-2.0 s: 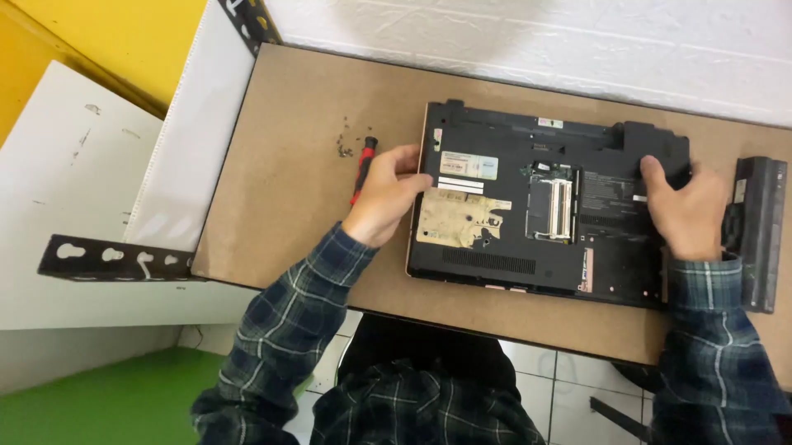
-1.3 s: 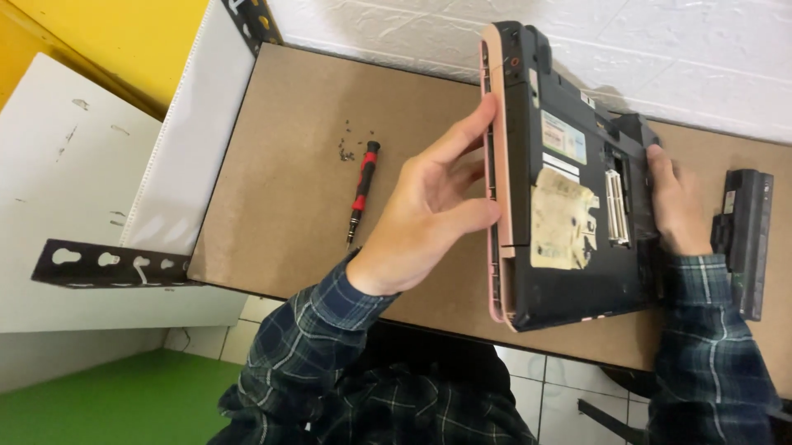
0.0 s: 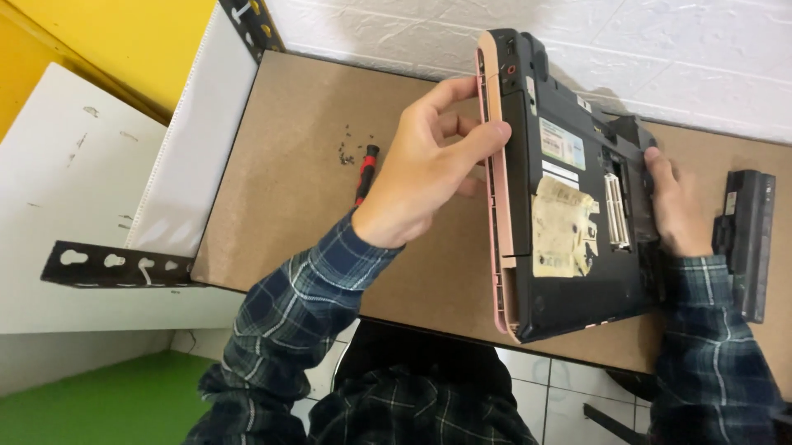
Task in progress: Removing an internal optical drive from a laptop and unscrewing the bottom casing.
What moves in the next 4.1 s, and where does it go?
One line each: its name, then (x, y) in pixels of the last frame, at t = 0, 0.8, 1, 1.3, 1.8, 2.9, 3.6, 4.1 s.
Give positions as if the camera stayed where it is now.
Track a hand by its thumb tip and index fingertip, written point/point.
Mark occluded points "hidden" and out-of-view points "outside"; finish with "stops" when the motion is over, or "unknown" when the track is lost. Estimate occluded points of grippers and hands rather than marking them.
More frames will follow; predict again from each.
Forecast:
black laptop with pink trim: (569, 195) (555, 200) (548, 201) (549, 202) (553, 202) (596, 225) (588, 217) (581, 218)
left hand: (505, 126)/(500, 83) (486, 148)/(478, 106) (453, 141)/(477, 118) (466, 161)/(480, 114) (472, 152)/(478, 102) (543, 239)/(557, 220) (442, 174)/(441, 126) (492, 196)/(508, 177)
right hand: (654, 148)/(637, 166) (647, 151)/(637, 177) (642, 152)/(639, 187) (642, 153)/(635, 179) (505, 260)/(515, 224) (524, 334)/(590, 286) (584, 286)/(600, 281) (545, 327)/(587, 288)

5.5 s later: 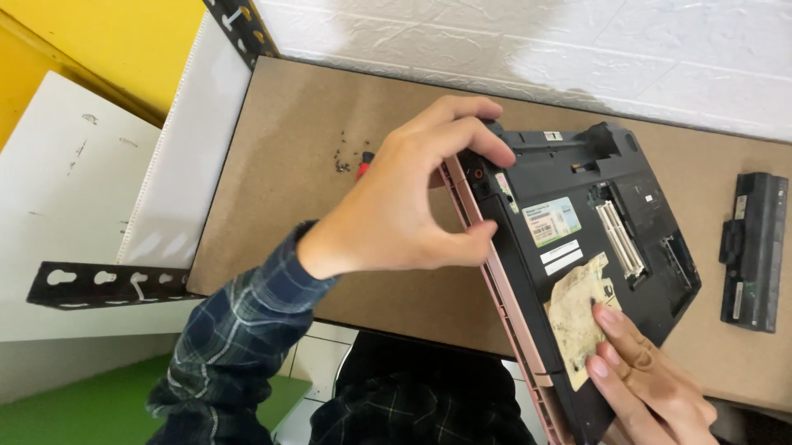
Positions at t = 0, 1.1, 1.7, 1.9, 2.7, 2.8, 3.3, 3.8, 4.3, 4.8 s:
black laptop with pink trim: (573, 253) (583, 252) (588, 249) (586, 245) (584, 256) (581, 251) (573, 246) (541, 221) stops
left hand: (488, 232)/(506, 172) (508, 211)/(533, 198) (550, 225)/(557, 228) (546, 254)/(568, 258) (602, 360)/(599, 323) (578, 302)/(568, 290) (469, 290)/(485, 244) (415, 208)/(418, 209) (418, 212)/(406, 204) (413, 218)/(395, 193)
right hand: (592, 374)/(587, 349) (620, 369)/(603, 370) (617, 334)/(616, 333) (615, 343)/(625, 337) (577, 358)/(599, 349) (560, 366)/(602, 351) (559, 354)/(595, 347) (484, 286)/(462, 288) (459, 281)/(440, 281) (451, 288)/(429, 279)

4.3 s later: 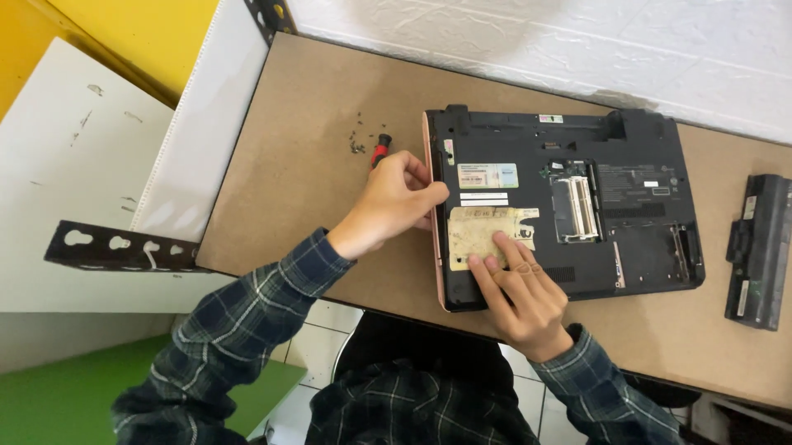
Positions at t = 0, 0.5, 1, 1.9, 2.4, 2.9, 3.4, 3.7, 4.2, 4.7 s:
left hand: (444, 189)/(429, 182) (436, 197)/(417, 171) (441, 200)/(422, 164) (453, 185)/(435, 152) (457, 182)/(442, 141) (456, 175)/(439, 144) (449, 180)/(439, 178) (447, 175)/(435, 174) (449, 156)/(432, 154) (450, 142)/(435, 133)
right hand: (485, 258)/(465, 258) (475, 265)/(453, 257) (462, 260)/(446, 255) (479, 311)/(451, 233) (519, 158)/(519, 131) (509, 156)/(521, 134) stops

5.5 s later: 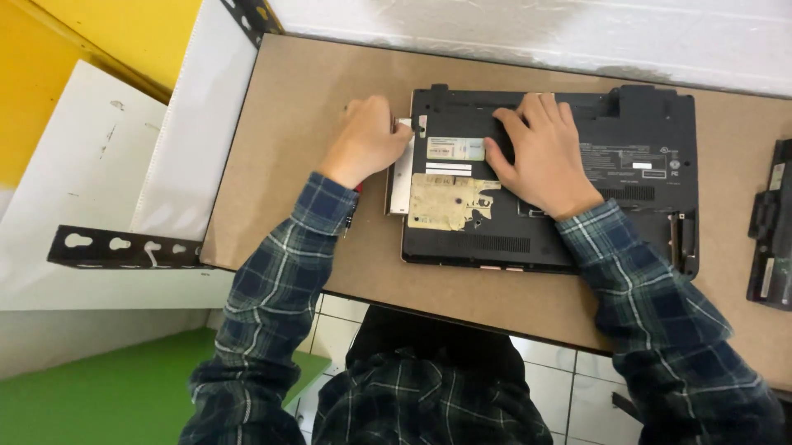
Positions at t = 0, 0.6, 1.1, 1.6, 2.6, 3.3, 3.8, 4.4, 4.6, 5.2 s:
red and black screwdriver: (354, 201) (354, 201) (341, 174) (346, 157) (256, 169) (283, 156) (314, 133) (339, 117) (337, 122) (271, 178)
silver optical drive: (401, 167) (394, 165) (394, 165) (393, 165) (328, 179) (348, 186) (335, 200) (353, 184) (343, 191) (334, 203)
left hand: (399, 131)/(388, 134) (385, 126)/(372, 121) (349, 152)/(339, 154) (384, 160)/(374, 159) (279, 170)/(279, 173) (307, 162)/(311, 163) (326, 158)/(313, 165) (350, 140)/(356, 137) (343, 146)/(350, 141) (293, 184)/(282, 196)
right hand: (486, 140)/(498, 118) (487, 140)/(500, 120) (486, 140)/(499, 121) (486, 137)/(496, 120) (487, 140)/(497, 122) (587, 98)/(589, 70) (607, 146)/(643, 90) stops

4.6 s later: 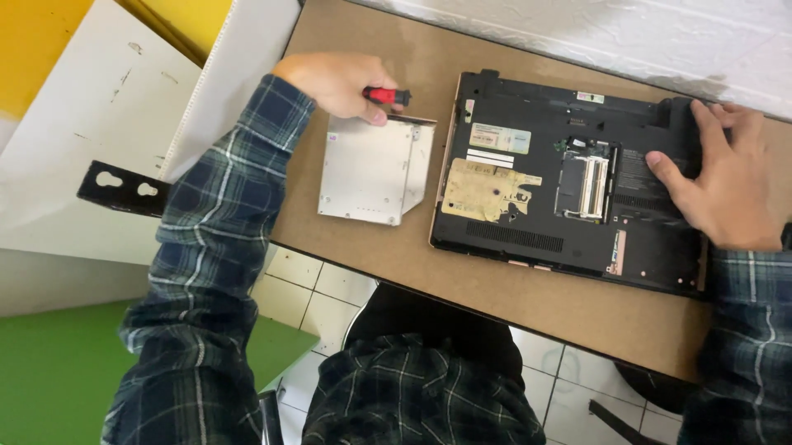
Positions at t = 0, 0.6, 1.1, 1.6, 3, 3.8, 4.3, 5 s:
red and black screwdriver: (385, 95) (308, 145) (316, 159) (320, 168) (388, 146) (423, 140) (422, 207) (413, 167)
silver optical drive: (375, 168) (365, 179) (376, 172) (378, 174) (507, 133) (559, 139) (560, 175) (541, 197)
left hand: (383, 121)/(389, 118) (327, 154)/(315, 165) (329, 159)/(318, 176) (353, 176)/(319, 179) (424, 132)/(409, 115) (467, 134)/(450, 108) (467, 170)/(471, 171) (487, 175)/(455, 191)
right hand: (656, 155)/(700, 104) (652, 154)/(698, 101) (655, 154)/(701, 100) (652, 154)/(698, 102) (562, 191)/(558, 139) (607, 195)/(614, 168) (627, 197)/(625, 198) (644, 194)/(642, 150)

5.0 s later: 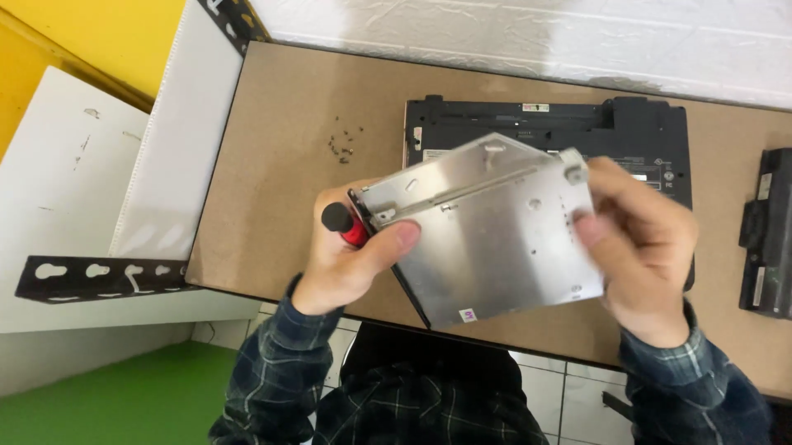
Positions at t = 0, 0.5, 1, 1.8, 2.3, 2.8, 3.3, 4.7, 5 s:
black laptop with pink trim: (551, 167) (551, 167) (551, 167) (551, 167) (551, 167) (551, 167) (551, 167) (562, 219) (559, 217)
red and black screwdriver: (345, 225) (377, 258) (371, 274) (406, 209) (308, 202) (247, 215) (284, 202) (395, 260) (392, 268)
silver optical drive: (485, 231) (572, 206) (569, 225) (480, 196) (394, 198) (331, 218) (342, 208) stops
left hand: (418, 225)/(393, 242) (438, 243)/(421, 274) (434, 260)/(430, 284) (423, 209)/(417, 184) (344, 207)/(349, 194) (287, 223)/(284, 214) (311, 205)/(286, 206) (418, 282)/(412, 209) (416, 288)/(407, 211)
right hand: (582, 218)/(571, 176) (620, 232)/(617, 234) (618, 248)/(615, 240) (513, 188)/(544, 141) (618, 140)/(633, 114) (631, 145)/(652, 103) (639, 138)/(669, 93) (691, 125)/(673, 123) (691, 120)/(667, 118)

